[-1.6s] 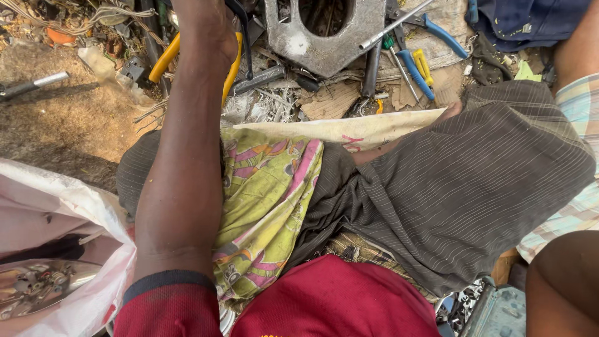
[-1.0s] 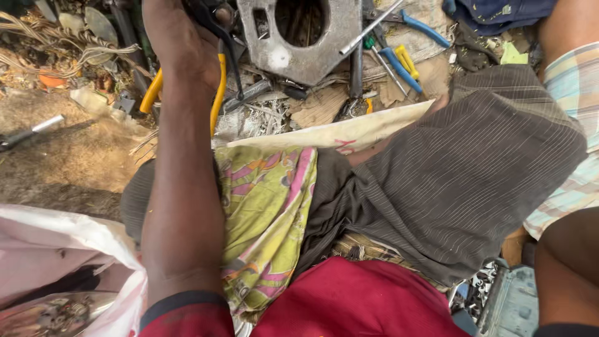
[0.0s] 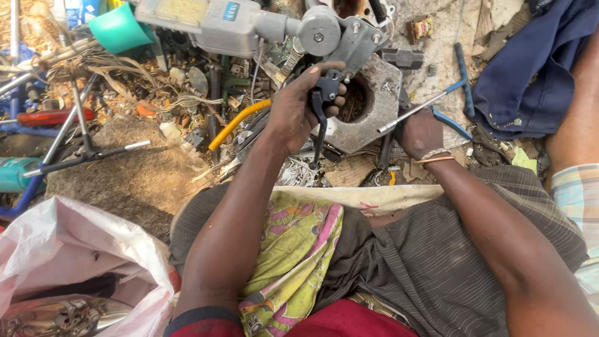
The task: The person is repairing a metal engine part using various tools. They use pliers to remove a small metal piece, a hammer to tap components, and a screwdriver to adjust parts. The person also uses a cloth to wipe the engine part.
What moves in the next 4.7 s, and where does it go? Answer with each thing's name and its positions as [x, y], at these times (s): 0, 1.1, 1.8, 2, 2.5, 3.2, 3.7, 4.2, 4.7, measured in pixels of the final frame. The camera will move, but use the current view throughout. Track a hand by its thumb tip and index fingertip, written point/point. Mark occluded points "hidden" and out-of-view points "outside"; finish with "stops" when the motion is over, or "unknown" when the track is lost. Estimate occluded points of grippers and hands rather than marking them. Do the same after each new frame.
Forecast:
green-handled screwdriver: hidden [404, 135] [400, 148] [394, 178] [353, 196] [380, 157] [376, 151] [440, 174] [426, 199]
black brake lever: [322, 122] [313, 131] [305, 157] [302, 164] [296, 181] [309, 164] [309, 153] [122, 298] [184, 250]
black lever mounting bracket: [328, 88] [315, 94] [319, 100] [323, 113] [284, 157] [304, 131] [297, 117] [260, 159] [188, 242]
left hand: [310, 70]/[339, 67] [312, 63]/[321, 79] [325, 70]/[324, 88] [333, 85]/[333, 99] [278, 137]/[287, 144] [300, 109]/[308, 119] [289, 90]/[299, 105] [253, 278]/[224, 268] [228, 229]/[198, 221]
right hand: [396, 129]/[407, 125] [422, 151]/[422, 133] [436, 149]/[412, 140] [418, 182]/[397, 175] [358, 193]/[352, 193] [388, 161]/[390, 148] [400, 157]/[388, 139] [439, 176]/[459, 158] [426, 204]/[445, 186]

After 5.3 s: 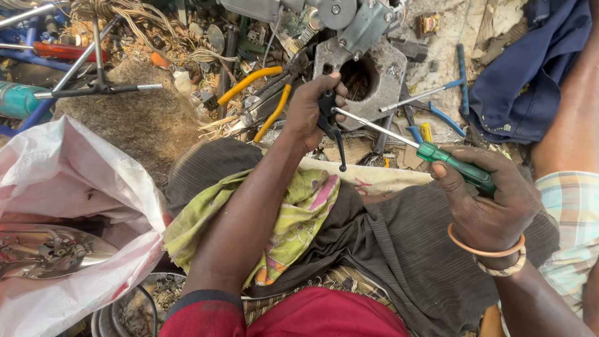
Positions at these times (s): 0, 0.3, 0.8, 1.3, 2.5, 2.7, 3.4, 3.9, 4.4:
green-handled screwdriver: [421, 149] [418, 142] [409, 134] [386, 130] [396, 121] [388, 117] [382, 128] [370, 138] [396, 122]
black brake lever: [336, 137] [338, 135] [334, 124] [328, 122] [323, 121] [324, 121] [316, 128] [312, 126] [319, 121]
black lever mounting bracket: [327, 101] [328, 101] [322, 91] [317, 89] [320, 91] [317, 88] [306, 95] [304, 99] [308, 90]
left hand: [332, 76]/[337, 90] [333, 75]/[339, 87] [324, 61]/[333, 76] [320, 64]/[327, 77] [323, 64]/[330, 75] [319, 62]/[329, 68] [312, 72]/[318, 80] [310, 75]/[319, 84] [311, 67]/[323, 76]
right hand: [436, 163]/[462, 154] [434, 160]/[456, 150] [425, 153]/[438, 139] [403, 155]/[405, 128] [401, 123]/[401, 121] [407, 131]/[399, 114] [393, 148]/[386, 122] [377, 156]/[379, 136] [409, 134]/[419, 113]

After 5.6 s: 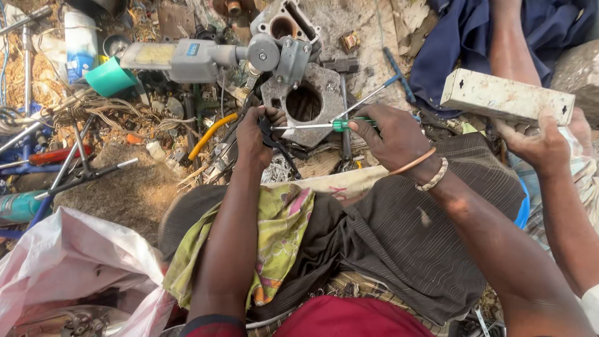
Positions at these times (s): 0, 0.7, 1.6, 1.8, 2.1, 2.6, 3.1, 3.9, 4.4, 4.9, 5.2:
green-handled screwdriver: [335, 125] [329, 124] [331, 103] [333, 101] [327, 100] [329, 93] [334, 91] [337, 95] [338, 93] [323, 161] [323, 161]
black brake lever: [283, 152] [286, 151] [294, 150] [296, 152] [297, 154] [299, 153] [300, 154] [299, 155] [299, 156] [295, 156] [297, 151]
black lever mounting bracket: [265, 126] [271, 126] [274, 124] [276, 123] [278, 124] [279, 122] [279, 123] [280, 124] [282, 124] [291, 123] [285, 118]
small metal bolt: hidden hidden [286, 123] [287, 123] [287, 124] [288, 123] [288, 124] [289, 124] [292, 124] [304, 119] [311, 116]
left hand: [261, 108]/[271, 113] [264, 107]/[276, 111] [266, 102]/[275, 112] [269, 102]/[278, 110] [271, 103]/[280, 111] [272, 103]/[280, 110] [273, 103]/[281, 110] [273, 103]/[281, 111] [276, 104]/[284, 111] [288, 101]/[297, 111] [308, 107]/[305, 115]
right hand: [350, 129]/[359, 122] [343, 136]/[345, 116] [352, 111]/[376, 69] [320, 97]/[335, 82] [320, 106]/[336, 83] [319, 106]/[340, 76] [320, 97]/[335, 76] [320, 100]/[341, 75] [334, 97]/[348, 73] [337, 128]/[336, 114] [318, 117]/[307, 116]

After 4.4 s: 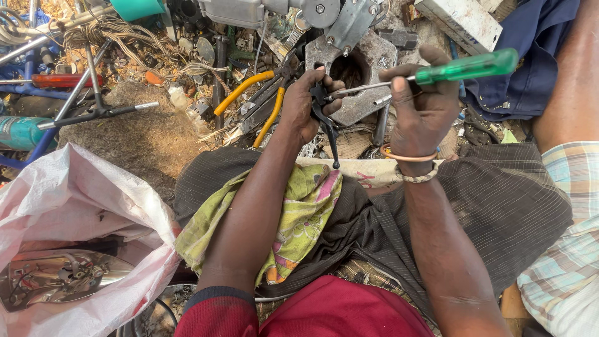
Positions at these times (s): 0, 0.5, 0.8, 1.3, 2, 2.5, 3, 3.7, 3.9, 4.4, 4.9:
green-handled screwdriver: [419, 77] [369, 144] stops
black brake lever: [330, 134] [329, 134] [331, 128] [334, 120] [347, 98] [352, 103] [353, 119] hidden hidden hidden hidden
black lever mounting bracket: [319, 95] [332, 96] [326, 89] [316, 79] [325, 65] [322, 72] [301, 61] [276, 50] [291, 47] [308, 69] [317, 105]
white slotted metal box: [459, 22] [459, 22] [459, 22] [459, 22] [459, 22] [459, 22] [459, 22] [459, 22] [459, 22] [459, 22] [454, 10]
small metal bolt: [330, 96] [347, 94] [357, 92] [378, 89] hidden hidden hidden hidden hidden hidden hidden
left hand: [318, 70]/[324, 80] [336, 70]/[341, 84] [358, 82]/[350, 90] [310, 58]/[322, 65] [308, 51]/[325, 47] [308, 49]/[319, 53] [309, 60]/[309, 48] [272, 41]/[269, 32] [286, 42]/[283, 26] [318, 67]/[314, 58] [323, 109]/[315, 103]
right hand: [398, 78]/[425, 53] [379, 111]/[380, 95] [360, 95]/[347, 91] [394, 82]/[381, 74] [342, 117]/[358, 91] [365, 119]/[352, 120] [361, 134]/[358, 127] outside [260, 41]/[260, 11] [412, 165]/[410, 146] [426, 33]/outside

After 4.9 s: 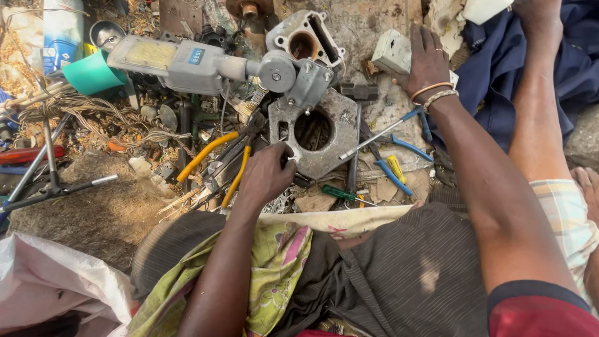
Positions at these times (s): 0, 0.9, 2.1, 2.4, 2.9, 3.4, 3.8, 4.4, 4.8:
green-handled screwdriver: [348, 197] [348, 197] [348, 197] [348, 197] [348, 197] [348, 197] [348, 197] [348, 197] [337, 191]
black lever mounting bracket: [286, 159] hidden hidden hidden hidden hidden hidden [276, 164] [295, 144]
white slotted metal box: [412, 64] [383, 176] [64, 322] stops
green and pink patterned cloth: [257, 276] [232, 285] [224, 273] [227, 282] [222, 277] [218, 295] stops
white and pink plastic sack: [56, 290] [56, 290] [60, 279] [25, 335] [51, 332] stops
dark pinstriped cloth: [412, 276] [412, 276] [412, 276] [412, 276] [412, 276] [417, 275] [411, 278] [403, 286] [403, 286]
left hand: [292, 163]/[285, 156] [146, 326]/[121, 311] outside outside [271, 319]/[254, 297] outside outside [267, 145]/[280, 140] [279, 138]/[296, 121]
right hand: [390, 82]/[415, 23] [460, 159]/[443, 139] [144, 335]/outside outside [387, 282]/[387, 266] outside/[370, 328] outside/[370, 327] [411, 159]/[415, 151] [346, 198]/[335, 180]

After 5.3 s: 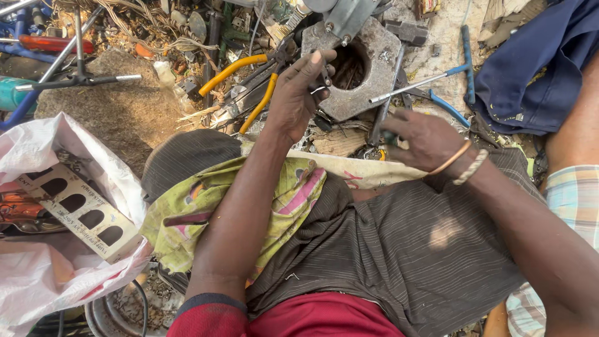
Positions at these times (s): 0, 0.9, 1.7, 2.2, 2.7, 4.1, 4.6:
green-handled screwdriver: [389, 137] [440, 113] [394, 120] [393, 122] [373, 131] [390, 99] [403, 87]
black lever mounting bracket: [320, 77] [307, 78] [307, 83] [310, 81] [306, 86] [311, 79] [326, 81]
left hand: [315, 58]/[329, 54] [308, 59]/[311, 61] [305, 51]/[315, 63] [310, 53]/[318, 65] [305, 58]/[314, 71] [307, 55]/[315, 64] [318, 53]/[329, 67]
right hand: [388, 152]/[384, 131] [455, 125]/[450, 111] [404, 127]/[406, 113] [402, 135]/[404, 117] [376, 150]/[380, 126] [419, 106]/[430, 99] [426, 88]/[467, 48]

